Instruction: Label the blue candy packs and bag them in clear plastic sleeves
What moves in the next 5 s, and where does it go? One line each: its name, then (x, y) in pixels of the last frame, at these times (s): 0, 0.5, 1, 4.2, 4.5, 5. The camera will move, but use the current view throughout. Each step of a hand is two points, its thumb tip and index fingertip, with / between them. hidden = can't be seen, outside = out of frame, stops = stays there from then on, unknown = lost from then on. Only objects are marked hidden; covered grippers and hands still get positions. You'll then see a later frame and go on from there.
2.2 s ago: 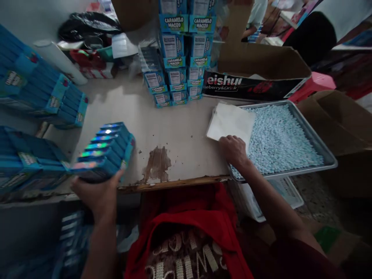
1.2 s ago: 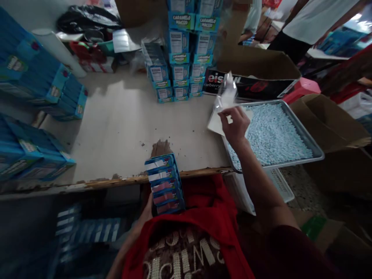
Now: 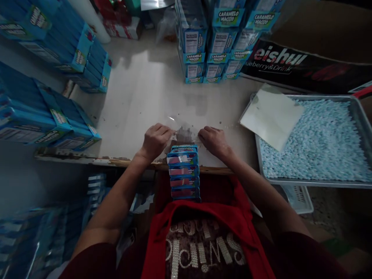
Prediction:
blue candy pack: (184, 174) (184, 174) (184, 174) (194, 155) (194, 154) (192, 146)
clear plastic sleeve: (185, 128) (181, 130) (174, 135) (188, 133) stops
left hand: (173, 132)/(174, 134) (171, 141)/(170, 147) (161, 149)/(162, 151) (191, 196)/(174, 146) (195, 192)/(178, 145) unknown
right hand: (202, 135)/(201, 137) (199, 143)/(199, 146) (199, 145)/(196, 148) (211, 198)/(206, 141) (202, 193)/(205, 144) (201, 181)/(210, 140)

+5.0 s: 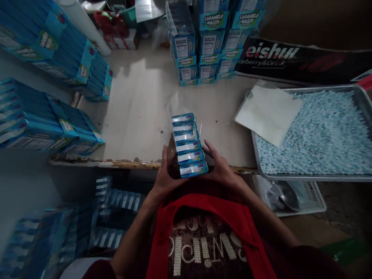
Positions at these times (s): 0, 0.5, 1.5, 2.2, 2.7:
clear plastic sleeve: (186, 132) (188, 134) (192, 146) stops
right hand: (198, 179)/(206, 139) (197, 176)/(205, 138) (203, 173)/(200, 159) (217, 148)/(209, 132) (189, 102)/(195, 113)

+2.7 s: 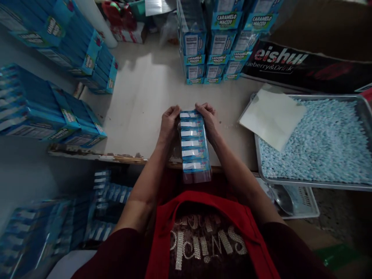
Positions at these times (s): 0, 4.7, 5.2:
blue candy pack: (194, 142) (190, 15) (190, 15)
blue candy pack: (36, 105) (181, 170) (182, 169)
clear plastic sleeve: (195, 146) (190, 15) (190, 15)
clear plastic sleeve: hidden (191, 110) (173, 127)
left hand: (181, 103)/(179, 114) (188, 206)/(180, 173) (162, 139)/(162, 131)
right hand: (196, 101)/(200, 112) (196, 119)/(197, 121) (178, 130)/(178, 131)

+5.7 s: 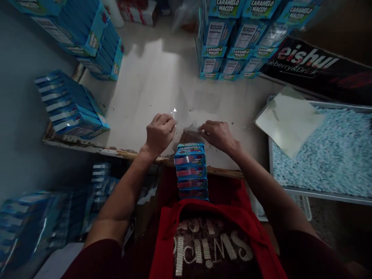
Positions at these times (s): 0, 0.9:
clear plastic sleeve: (186, 124) (178, 135)
left hand: (173, 123)/(176, 125) (169, 150)/(170, 152)
right hand: (201, 131)/(201, 132) (205, 145)/(200, 149)

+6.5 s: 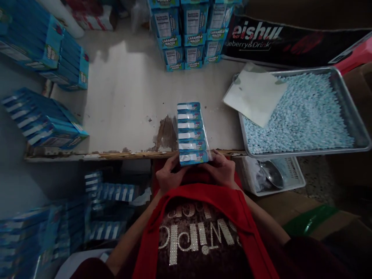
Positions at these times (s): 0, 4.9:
blue candy pack: (191, 133) outside
clear plastic sleeve: (193, 136) outside

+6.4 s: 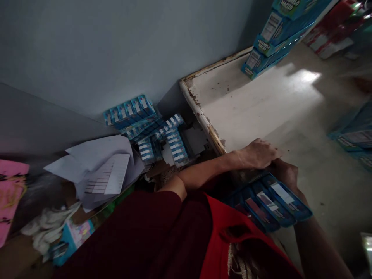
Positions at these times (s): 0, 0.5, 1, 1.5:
clear plastic sleeve: (279, 155) (277, 155) (274, 169) (287, 172)
left hand: (269, 156)/(276, 156) (272, 152)/(271, 155) (265, 162)/(259, 166) (268, 169)/(262, 170)
right hand: (261, 159)/(269, 167) (271, 161)/(275, 167) (286, 192)/(278, 195) (300, 197)/(286, 198)

